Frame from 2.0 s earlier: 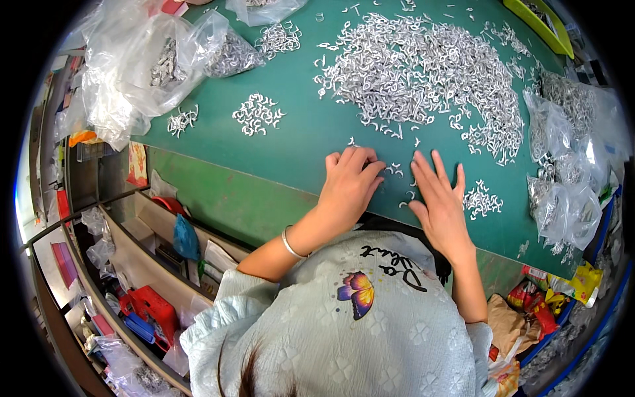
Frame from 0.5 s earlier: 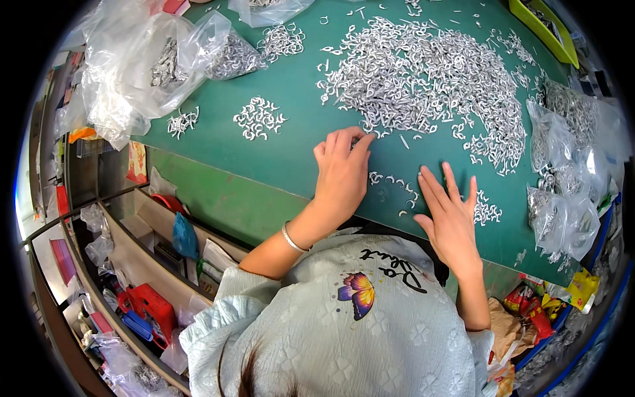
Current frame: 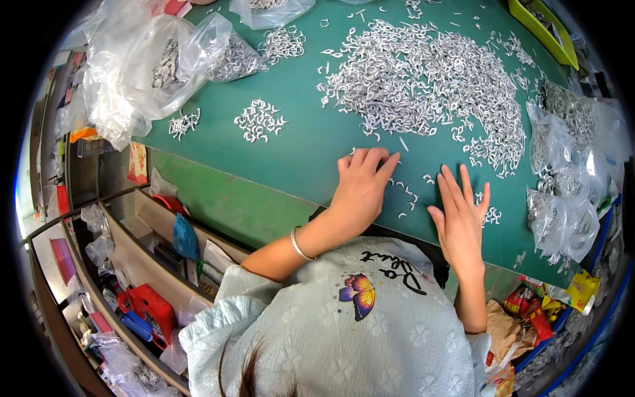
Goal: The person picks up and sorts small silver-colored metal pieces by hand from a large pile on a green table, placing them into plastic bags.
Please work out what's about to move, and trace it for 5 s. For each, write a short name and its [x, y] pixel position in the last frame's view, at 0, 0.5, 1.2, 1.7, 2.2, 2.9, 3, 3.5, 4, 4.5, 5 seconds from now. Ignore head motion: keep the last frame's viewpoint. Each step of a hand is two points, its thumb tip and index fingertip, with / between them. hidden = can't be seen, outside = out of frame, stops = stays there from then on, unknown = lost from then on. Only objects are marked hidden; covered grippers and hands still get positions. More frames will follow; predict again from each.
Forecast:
left hand: [376, 178]/[393, 155] [357, 161]/[372, 135] [368, 202]/[379, 187] [365, 205]/[372, 190] [371, 196]/[372, 178] [365, 195]/[369, 183] [369, 202]/[373, 189] [373, 211]/[378, 199] [389, 217]/[397, 197] [353, 190]/[348, 163] [358, 199]/[355, 179]
right hand: [428, 209]/[438, 176] [421, 221]/[430, 183] [414, 243]/[423, 204] [428, 251]/[438, 218] [393, 239]/[403, 198] [387, 238]/[391, 197] [385, 233]/[389, 191] [383, 218]/[378, 182] [434, 235]/[450, 195] [387, 241]/[399, 194] [385, 212]/[385, 172]

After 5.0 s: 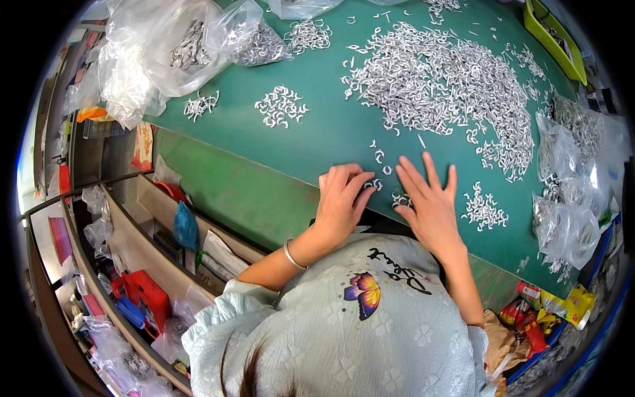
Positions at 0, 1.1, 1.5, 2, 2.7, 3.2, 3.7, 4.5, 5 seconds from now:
left hand: [372, 193]/[371, 172] [372, 190]/[377, 177] [372, 191]/[378, 179] [382, 189]/[388, 174] [359, 161]/[366, 148] [373, 235]/[382, 238] [380, 202]/[396, 207] [295, 106]/[296, 92] [332, 132]/[329, 109]
right hand: [397, 208]/[400, 168] [405, 222]/[403, 186] [398, 224]/[393, 187] [434, 223]/[446, 186] [388, 212]/[385, 177] [412, 226]/[415, 184] [387, 256]/[376, 226] [381, 207]/[382, 171] [435, 225]/[467, 191]

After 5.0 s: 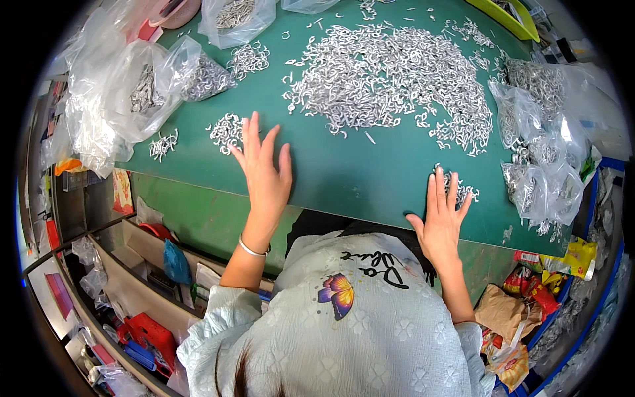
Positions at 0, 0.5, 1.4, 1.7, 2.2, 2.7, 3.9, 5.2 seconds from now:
few thin silver metal rods: hidden hidden hidden hidden [391, 131] [403, 153] hidden hidden
left hand: [285, 147]/[277, 127] [338, 111]/[332, 80] [358, 187]/[370, 165] [339, 161]/[346, 140] [355, 127]/[353, 117] [376, 137]/[377, 132] [390, 180]/[395, 164] [374, 140]/[377, 113]
right hand: [406, 216]/[430, 176] [356, 148]/[367, 107] [385, 161]/[392, 148] [382, 145]/[385, 138] [396, 137]/[393, 127] [411, 142]/[403, 133] [542, 229]/[537, 217] [397, 121]/[412, 93]

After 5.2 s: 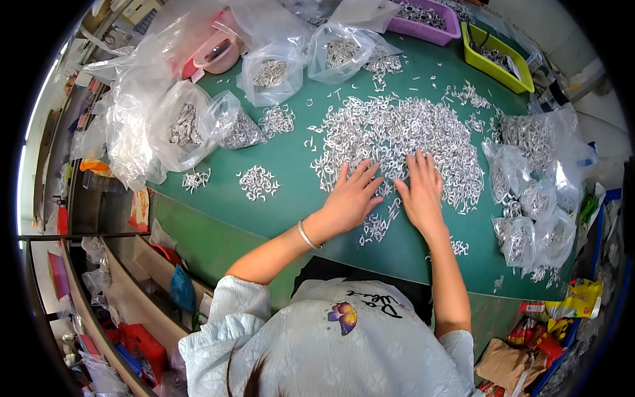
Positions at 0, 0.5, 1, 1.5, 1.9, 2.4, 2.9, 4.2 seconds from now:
left hand: [377, 201]/[381, 177] [363, 247]/[371, 219] [352, 235]/[365, 216] [358, 240]/[364, 221] [356, 231]/[366, 211] [351, 241]/[363, 223] [362, 252]/[382, 231] [347, 251]/[361, 230]
right hand: [397, 184]/[411, 159] [390, 250]/[395, 218] [387, 260]/[392, 227] [367, 264]/[376, 230] [392, 255]/[403, 223] [373, 273]/[382, 239] [382, 262]/[390, 230] [377, 239]/[377, 211]

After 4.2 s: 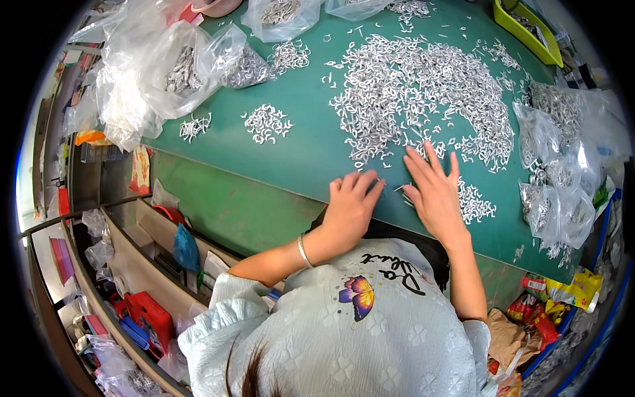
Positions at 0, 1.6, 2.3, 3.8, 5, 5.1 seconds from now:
left hand: [368, 202]/[385, 179] [364, 100]/[369, 94] [372, 178]/[383, 144] [388, 192]/[406, 166] [388, 247]/[394, 248] [382, 230]/[394, 238]
right hand: [402, 190]/[404, 159] [403, 214]/[404, 195] [411, 213]/[414, 191] [417, 217]/[430, 182] [403, 237]/[421, 199] [397, 232]/[411, 194]

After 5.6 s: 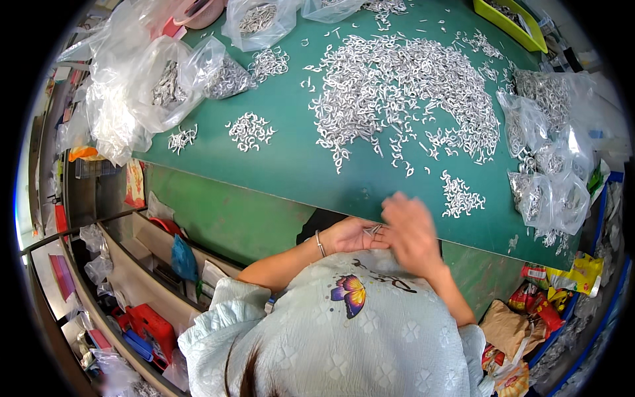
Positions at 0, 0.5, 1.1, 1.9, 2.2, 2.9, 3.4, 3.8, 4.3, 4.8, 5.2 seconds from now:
bunch of straight silver metal pins: [373, 230] [298, 206] hidden hidden hidden hidden hidden hidden hidden hidden hidden
left hand: [375, 212]/[390, 223] [300, 187]/[316, 186] [266, 41]/[263, 30] [346, 173]/[360, 145] [372, 200]/[393, 175] [376, 197]/[382, 178] [367, 200]/[372, 187] [389, 209]/[393, 195] [380, 184]/[383, 172] [363, 194]/[372, 182] [313, 178]/[316, 171]
right hand: [391, 232]/[389, 208] [397, 201]/[394, 187] [411, 194]/[408, 179] [391, 209]/[395, 175] [405, 215]/[413, 183] [393, 220]/[396, 189] [386, 229]/[391, 201] [415, 198]/[425, 173] [402, 195]/[402, 168] [382, 238]/[385, 204] [420, 239]/[440, 200]

